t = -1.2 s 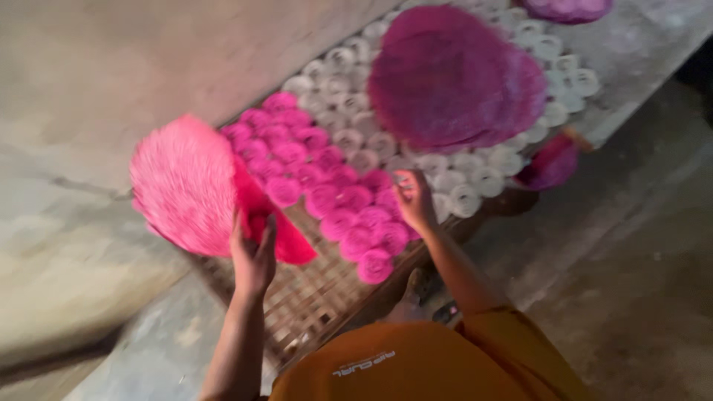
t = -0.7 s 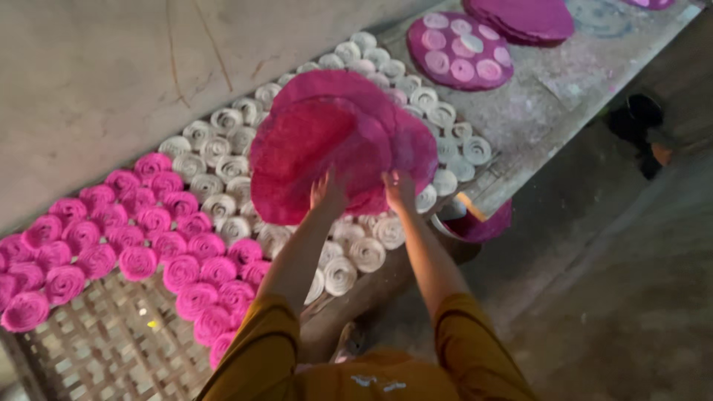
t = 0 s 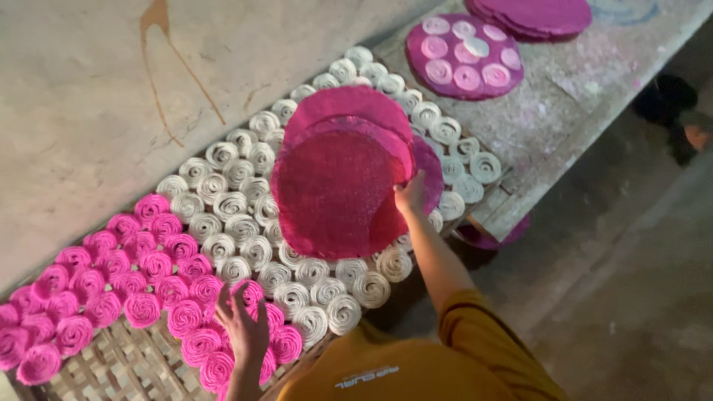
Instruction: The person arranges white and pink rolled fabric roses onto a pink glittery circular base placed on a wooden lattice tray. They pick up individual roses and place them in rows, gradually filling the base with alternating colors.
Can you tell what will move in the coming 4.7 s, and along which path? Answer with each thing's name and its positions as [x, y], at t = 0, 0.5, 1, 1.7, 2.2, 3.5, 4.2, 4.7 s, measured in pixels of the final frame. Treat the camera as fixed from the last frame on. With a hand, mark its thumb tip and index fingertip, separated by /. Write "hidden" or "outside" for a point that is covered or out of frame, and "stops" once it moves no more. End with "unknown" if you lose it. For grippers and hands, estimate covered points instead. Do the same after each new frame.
red-pink round mesh sheet: [338, 194] [339, 196] [456, 118] outside [504, 3] [504, 3] hidden hidden
stack of magenta mesh sheets: [356, 154] [344, 155] [448, 110] outside [501, 1] [501, 1] hidden hidden
magenta round mesh base with pale roses: [465, 56] [465, 56] [465, 56] [465, 56] [465, 56] [457, 103] [273, 285] [287, 245]
pale pink rolled rose: [433, 48] [433, 48] [433, 48] [433, 48] [433, 48] hidden [220, 349] [215, 327]
pinkish-white rolled rose: [436, 26] [436, 26] [436, 26] [436, 26] [436, 26] hidden [208, 308] [206, 290]
pale pink rolled rose: [439, 71] [439, 71] [439, 71] [439, 71] [439, 71] hidden [259, 347] [277, 306]
left hand: [264, 298]/[246, 283] [256, 270]/[243, 254] [321, 255]/[307, 247] [441, 145]/[431, 132] [426, 141]/[418, 134] [389, 135]/[378, 134] outside outside
right hand: [395, 180]/[423, 165] [401, 181]/[414, 175] [502, 55]/[486, 42] outside outside [487, 67]/[483, 68] [291, 232]/[284, 226] [226, 320]/[218, 310]

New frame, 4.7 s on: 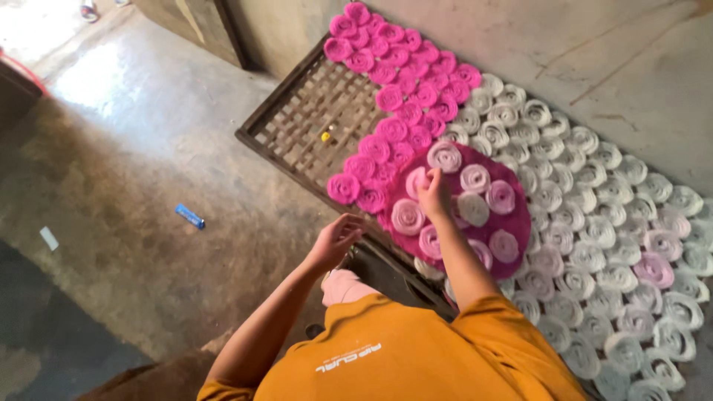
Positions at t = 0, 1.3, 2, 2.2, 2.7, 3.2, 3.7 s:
pale pink rolled rose: [420, 182] [375, 52] stops
pinkish-white rolled rose: [444, 157] [430, 82] [335, 40] [348, 41] outside stops
pale pink rolled rose: [408, 216] [408, 216] [408, 216] [408, 216] [420, 204] [343, 152] [363, 152]
left hand: [358, 233]/[360, 223] [283, 79]/[289, 82] [343, 76]/[359, 92] [353, 87]/[365, 89] [334, 64]/[342, 59] [351, 95]/[361, 115] [353, 104]/[368, 99]
right hand: [417, 181]/[426, 173] [439, 108]/[454, 94] [364, 108]/[375, 107] [367, 106]/[371, 105] [421, 160]/[438, 144] [345, 116]/[358, 104] [365, 119]/[383, 116]

